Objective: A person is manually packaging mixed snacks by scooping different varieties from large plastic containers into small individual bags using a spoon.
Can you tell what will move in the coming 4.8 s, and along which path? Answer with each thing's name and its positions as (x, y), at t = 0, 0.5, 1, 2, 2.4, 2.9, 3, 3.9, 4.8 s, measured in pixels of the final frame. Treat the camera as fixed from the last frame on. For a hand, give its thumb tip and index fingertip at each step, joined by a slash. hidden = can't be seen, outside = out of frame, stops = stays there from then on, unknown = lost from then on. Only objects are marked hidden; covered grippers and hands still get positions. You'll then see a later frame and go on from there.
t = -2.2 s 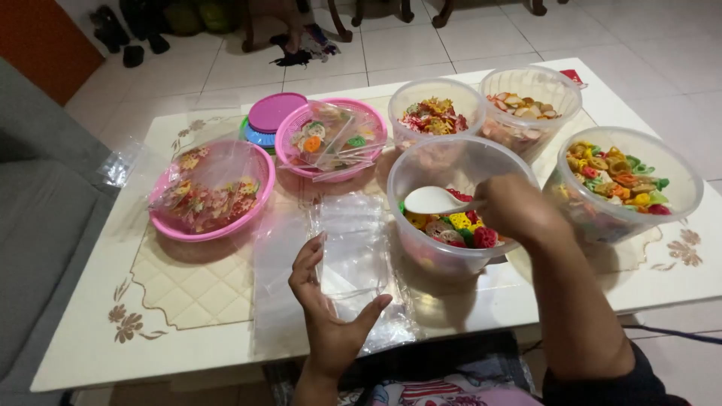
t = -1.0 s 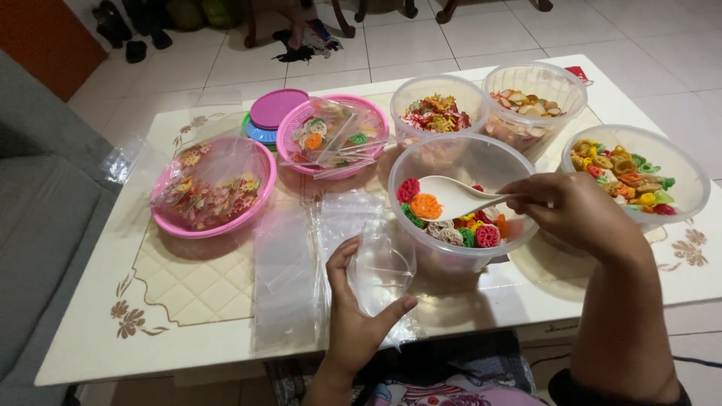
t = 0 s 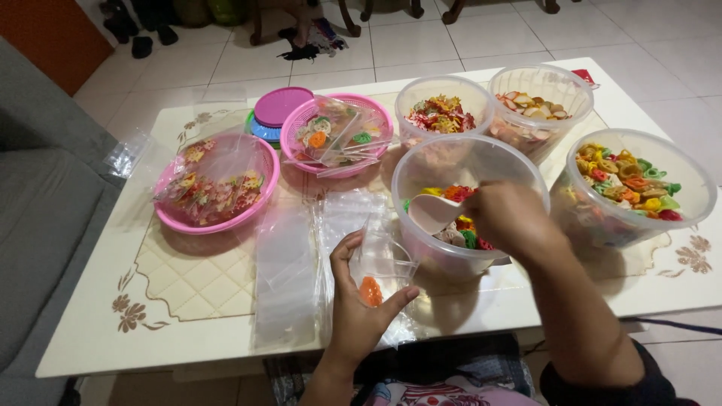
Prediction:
white plastic spoon: (440, 212) (458, 210) (461, 206) (452, 201) (478, 182) (450, 198) (450, 198) (441, 204) (456, 188)
red wheel-shaped snack: hidden (416, 217) (419, 214) (408, 217) (378, 286) (377, 290) (377, 292) (381, 294) (383, 288)
yellow wheel-shaped snack: hidden hidden hidden hidden hidden hidden hidden (425, 204) (379, 260)
right hand: (477, 213)/(458, 215) (491, 210)/(489, 208) (499, 208)/(494, 201) (504, 223)/(490, 201) (512, 189)/(512, 183) (479, 173)/(477, 184) (477, 175)/(475, 186) (467, 183)/(471, 204) (503, 208)/(495, 198)

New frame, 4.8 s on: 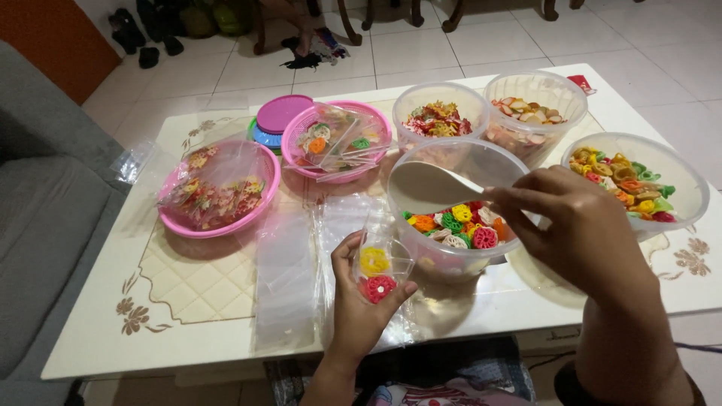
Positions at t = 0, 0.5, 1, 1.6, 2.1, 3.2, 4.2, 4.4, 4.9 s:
white plastic spoon: (449, 191) (445, 217) (436, 217) (433, 226) (466, 188) (438, 212) (462, 214) (509, 173) (448, 216)
small clear plastic bag: (381, 271) (382, 275) (384, 274) (381, 276) (378, 275) (383, 271) (364, 259) (365, 262) (374, 272)
yellow wheel-shaped snack: (375, 262) (374, 265) (374, 264) (370, 267) (367, 268) (374, 264) (359, 263) (354, 263) (368, 275)
left hand: (412, 285)/(361, 237) (413, 295)/(362, 242) (414, 294)/(363, 241) (408, 295)/(359, 244) (404, 293)/(355, 243) (413, 287)/(363, 237) (394, 274)/(346, 238) (390, 270)/(339, 237) (400, 282)/(353, 250)
right hand: (494, 210)/(486, 200) (481, 200)/(480, 219) (474, 201)/(483, 223) (464, 225)/(449, 229) (502, 197)/(501, 187) (480, 234)/(476, 220) (517, 242)/(517, 227) (559, 195)/(558, 183) (475, 210)/(472, 207)

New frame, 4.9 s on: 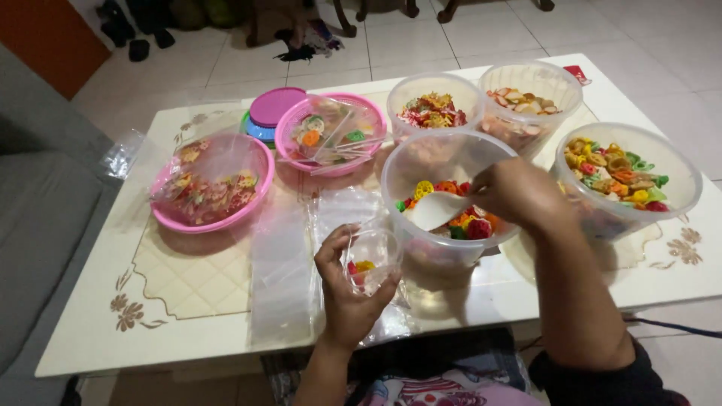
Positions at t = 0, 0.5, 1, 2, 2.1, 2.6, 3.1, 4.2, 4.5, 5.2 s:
white plastic spoon: (444, 208) (444, 209) (448, 222) (458, 180) (440, 188) (440, 185) (437, 202) (438, 188) (432, 193) (454, 194)
left hand: (397, 274)/(349, 241) (403, 272)/(352, 232) (401, 275)/(352, 233) (402, 273)/(353, 230) (402, 274)/(354, 231) (400, 274)/(351, 232) (402, 274)/(355, 230) (406, 276)/(360, 230) stops
right hand: (472, 200)/(469, 198) (476, 200)/(468, 201) (475, 223)/(472, 218) (486, 170)/(479, 175) (465, 177)/(458, 179) (472, 185)/(470, 178) (469, 199)/(470, 189) (466, 181)/(456, 181) (454, 186)/(452, 189) (488, 190)/(483, 184)

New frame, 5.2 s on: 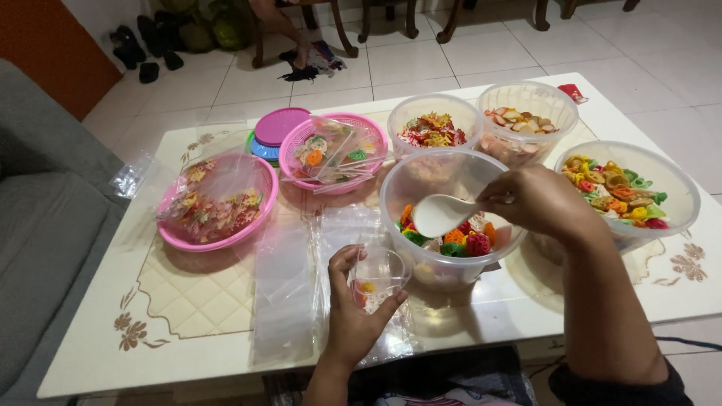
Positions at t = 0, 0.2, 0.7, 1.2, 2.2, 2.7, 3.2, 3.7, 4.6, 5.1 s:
white plastic spoon: (451, 213) (436, 225) (430, 230) (438, 232) (459, 176) (437, 220) (453, 198) (475, 178) (464, 181) (429, 208)
small clear plastic bag: (378, 280) (379, 280) (381, 282) (380, 284) (366, 270) (368, 274) (377, 276) (381, 279) stops
left hand: (404, 294)/(359, 249) (403, 295)/(361, 248) (405, 296)/(363, 251) (403, 297)/(362, 252) (393, 282)/(344, 246) (396, 288)/(349, 248) (402, 291)/(359, 248) (407, 296)/(365, 249) (406, 290)/(365, 246) (406, 296)/(365, 250)
right hand: (484, 209)/(479, 203) (460, 217)/(456, 220) (457, 214)/(446, 221) (469, 217)/(460, 220) (507, 189)/(504, 173) (463, 204)/(458, 205) (491, 198)/(488, 187) (511, 181)/(507, 172) (499, 185)/(495, 171) (452, 189)/(448, 202)

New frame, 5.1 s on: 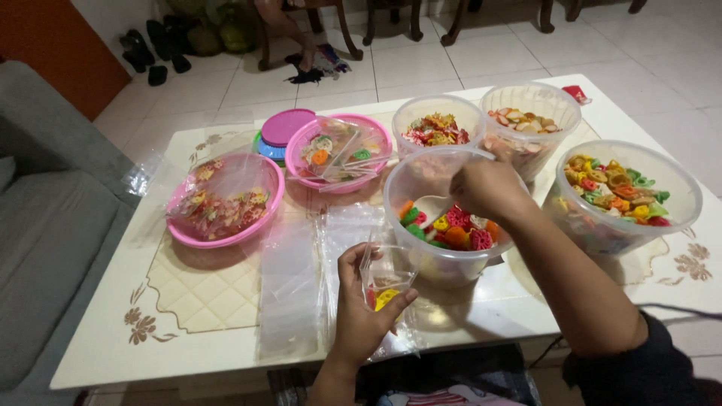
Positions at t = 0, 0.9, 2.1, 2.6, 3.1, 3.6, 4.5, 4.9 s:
white plastic spoon: (435, 208) (452, 195) (454, 223) stops
small clear plastic bag: (388, 280) (387, 274) (435, 252) (430, 255) (435, 262) (436, 270) (378, 264) (401, 280)
left hand: (412, 293)/(372, 247) (412, 285)/(371, 242) (437, 306)/(405, 230) (427, 279)/(426, 254) (428, 282)/(428, 259) (437, 295)/(441, 268) (386, 266)/(391, 247) (416, 296)/(405, 270)
right hand: (458, 189)/(454, 202) (494, 202)/(490, 189) (440, 293)/(434, 267) (451, 279)/(453, 234) (463, 266)/(456, 231) (461, 256)/(465, 240) (433, 298)/(428, 261) (425, 298)/(444, 214)

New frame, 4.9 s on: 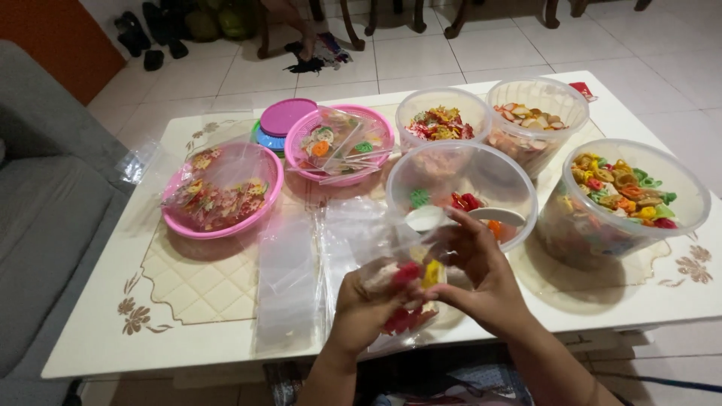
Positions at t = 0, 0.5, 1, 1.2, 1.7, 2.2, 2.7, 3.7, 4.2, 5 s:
white plastic spoon: (460, 217) (460, 217) (460, 217) (460, 217) (460, 217) (460, 217) (460, 217) (437, 201) (448, 181) (463, 177)
small clear plastic bag: (402, 276) (421, 274) (422, 275) (417, 275) (420, 274) (416, 251) (394, 287) (371, 291) (377, 299) (393, 308)
orange wheel-shaped snack: hidden hidden hidden hidden hidden hidden (418, 321) hidden hidden (408, 351)
green wheel-shaped snack: (419, 197) (419, 197) (419, 197) (419, 197) (419, 197) (419, 197) (419, 197) (412, 205) (404, 175) (382, 287)
left hand: (416, 293)/(405, 265) (420, 288)/(423, 272) (420, 285)/(418, 265) (417, 282)/(419, 272) (422, 289)/(423, 263) (423, 299)/(404, 247) (382, 272)/(379, 250) (380, 278)/(382, 259) (390, 288)/(391, 275) (391, 293)/(398, 273)
right hand: (426, 296)/(448, 209) (423, 283)/(445, 238) (434, 281)/(455, 240) (434, 277)/(455, 234) (438, 269)/(456, 227) (434, 282)/(452, 223) (439, 296)/(430, 257) (477, 189)/(465, 192) (508, 195)/(497, 175) (515, 191)/(507, 174)

